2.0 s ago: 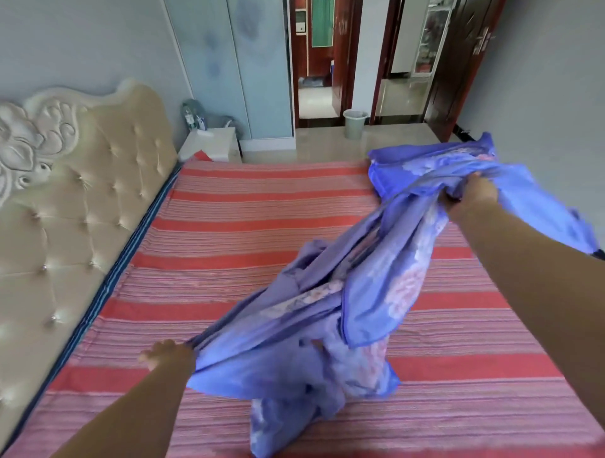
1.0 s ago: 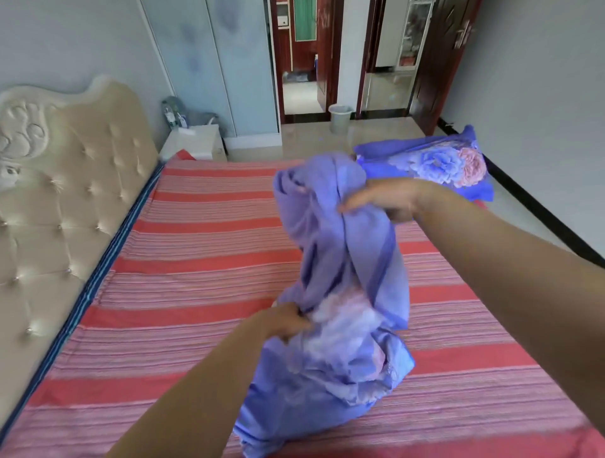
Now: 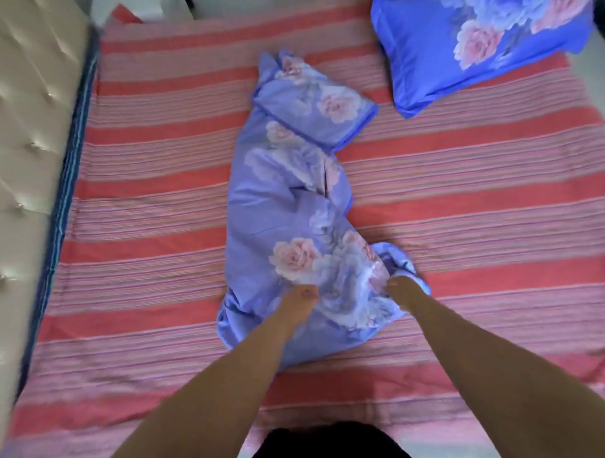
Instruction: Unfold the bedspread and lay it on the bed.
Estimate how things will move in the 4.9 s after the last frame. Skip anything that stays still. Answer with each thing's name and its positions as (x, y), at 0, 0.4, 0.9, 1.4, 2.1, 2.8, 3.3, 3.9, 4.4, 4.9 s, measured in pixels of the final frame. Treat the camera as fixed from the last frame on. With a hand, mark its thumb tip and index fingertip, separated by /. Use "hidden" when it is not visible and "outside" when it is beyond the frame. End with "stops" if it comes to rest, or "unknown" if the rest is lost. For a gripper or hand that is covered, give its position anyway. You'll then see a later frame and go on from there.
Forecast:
purple-blue floral bedspread: (298, 222) (307, 224) (310, 229) (304, 238) (255, 252) (207, 292) (234, 301) (290, 306) (273, 341) (231, 316)
left hand: (316, 295)/(317, 289) (331, 313)/(337, 309) (344, 312)/(350, 316) (318, 306)/(321, 318) (179, 301)/(188, 299) (190, 358)/(219, 357) (182, 378)/(192, 367) (90, 319)/(116, 323) (149, 398)/(129, 362) (99, 347)/(100, 353)
right hand: (382, 285)/(385, 287) (392, 308)/(395, 318) (387, 299)/(389, 309) (318, 337)/(315, 332) (275, 341)/(287, 331) (184, 382)/(181, 391) (264, 343)/(250, 359) (437, 333)/(460, 315) (289, 308)/(278, 302) (217, 330)/(244, 283)

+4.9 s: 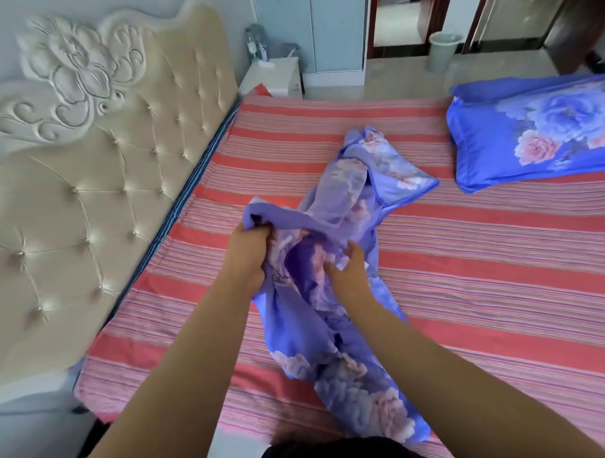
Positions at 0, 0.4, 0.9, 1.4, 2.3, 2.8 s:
purple-blue floral bedspread: (317, 264) (304, 250) (271, 269) (304, 296) (376, 317) (394, 295)
left hand: (268, 229)/(276, 225) (231, 184)/(238, 189) (140, 209)/(149, 211) (303, 285)/(295, 261) (262, 303)/(265, 311) (301, 314)/(306, 315)
right hand: (316, 258)/(335, 239) (311, 274)/(345, 272) (311, 275)/(306, 290) (319, 253)/(307, 259) (515, 327)/(534, 332) (364, 312)/(360, 308)

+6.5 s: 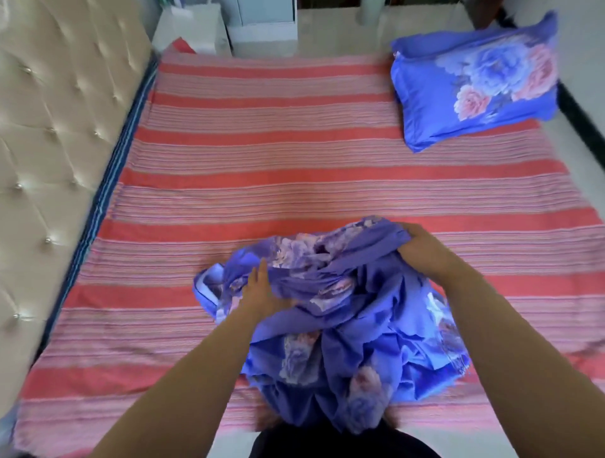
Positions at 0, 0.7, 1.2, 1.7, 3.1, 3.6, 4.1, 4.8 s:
purple-blue floral bedspread: (340, 316) (353, 292) (355, 261) (347, 178) (323, 255) (321, 257) (312, 266) (200, 345)
left hand: (297, 295)/(257, 263) (259, 263)/(255, 260) (256, 172)/(265, 167) (313, 115)/(287, 83) (239, 354)/(239, 356) (228, 358)/(227, 364) (137, 431)/(146, 428) outside
right hand: (384, 235)/(366, 228) (455, 261)/(459, 267) (433, 155)/(431, 151) (377, 110)/(398, 82) (315, 341)/(337, 332) (273, 383)/(271, 372) (210, 440)/(217, 441) outside

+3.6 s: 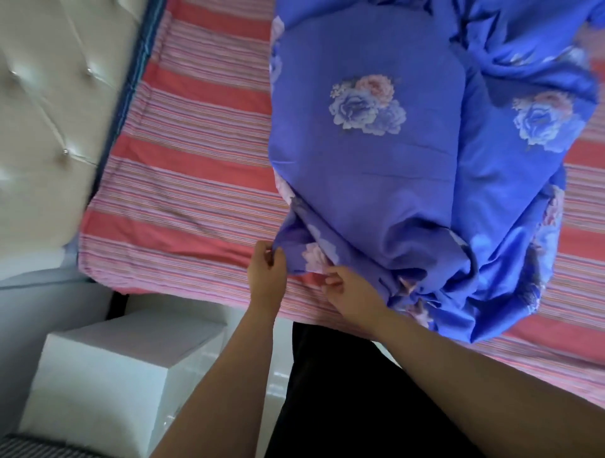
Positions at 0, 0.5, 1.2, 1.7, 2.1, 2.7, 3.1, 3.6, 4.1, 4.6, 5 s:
purple-blue floral bedspread: (430, 151) (434, 153) (264, 223) (186, 157) (155, 203) (149, 212) (183, 218) (169, 215) (167, 211) (168, 211) (174, 200)
left hand: (279, 249)/(277, 256) (177, 297)/(186, 297) (14, 323)/(25, 331) outside outside (54, 286)/(61, 280) (112, 279)/(101, 284) (89, 274)/(73, 276) (83, 272)/(61, 279) (88, 259)/(78, 266) (135, 285)/(156, 281)
right hand: (325, 288)/(324, 277) (253, 328)/(260, 331) (91, 326)/(90, 311) (148, 220)/(160, 204) (42, 93)/(47, 95) (89, 155)/(80, 152) (143, 188)/(148, 174) (115, 172)/(117, 158) (99, 168)/(110, 145) (91, 177)/(103, 160) (137, 227)/(139, 213)

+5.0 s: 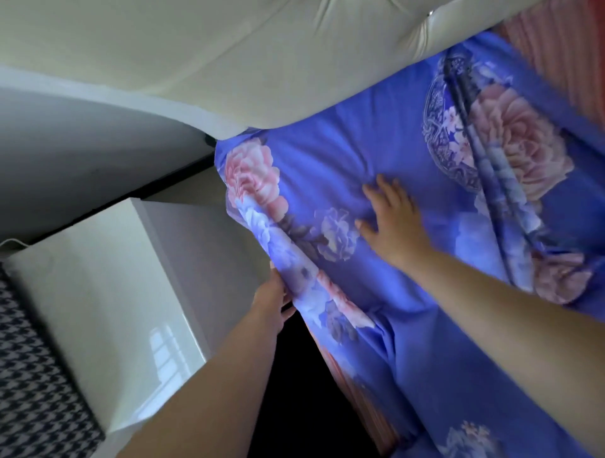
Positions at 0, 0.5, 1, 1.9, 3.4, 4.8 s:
purple-blue floral bedspread: (444, 241) (459, 285) (483, 380) outside outside outside
left hand: (277, 258)/(295, 269) (268, 294)/(280, 304) (258, 325)/(269, 331) outside outside outside
right hand: (361, 212)/(371, 183) (348, 400)/(358, 361) outside outside outside outside

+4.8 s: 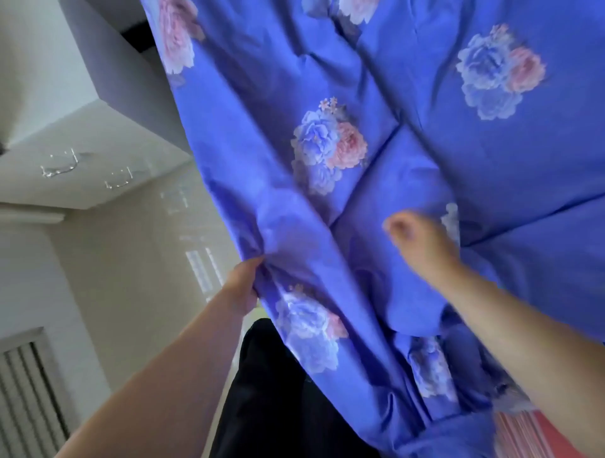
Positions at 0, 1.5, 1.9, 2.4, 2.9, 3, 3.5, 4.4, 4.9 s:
purple-blue floral bedspread: (397, 179) (470, 195) (463, 198) (432, 203) (439, 215) (441, 220) (435, 241) (504, 423) outside
left hand: (269, 262)/(274, 261) (375, 262)/(370, 253) (376, 264)/(375, 262) (354, 316)/(344, 279) (400, 346)/(383, 311) (409, 366)/(385, 317) (396, 437)/(404, 384) outside outside
right hand: (388, 226)/(385, 228) outside (570, 179)/(603, 149) (482, 224)/(513, 207) (454, 288)/(468, 258) (462, 293)/(479, 266) (480, 391)/(472, 386) outside outside

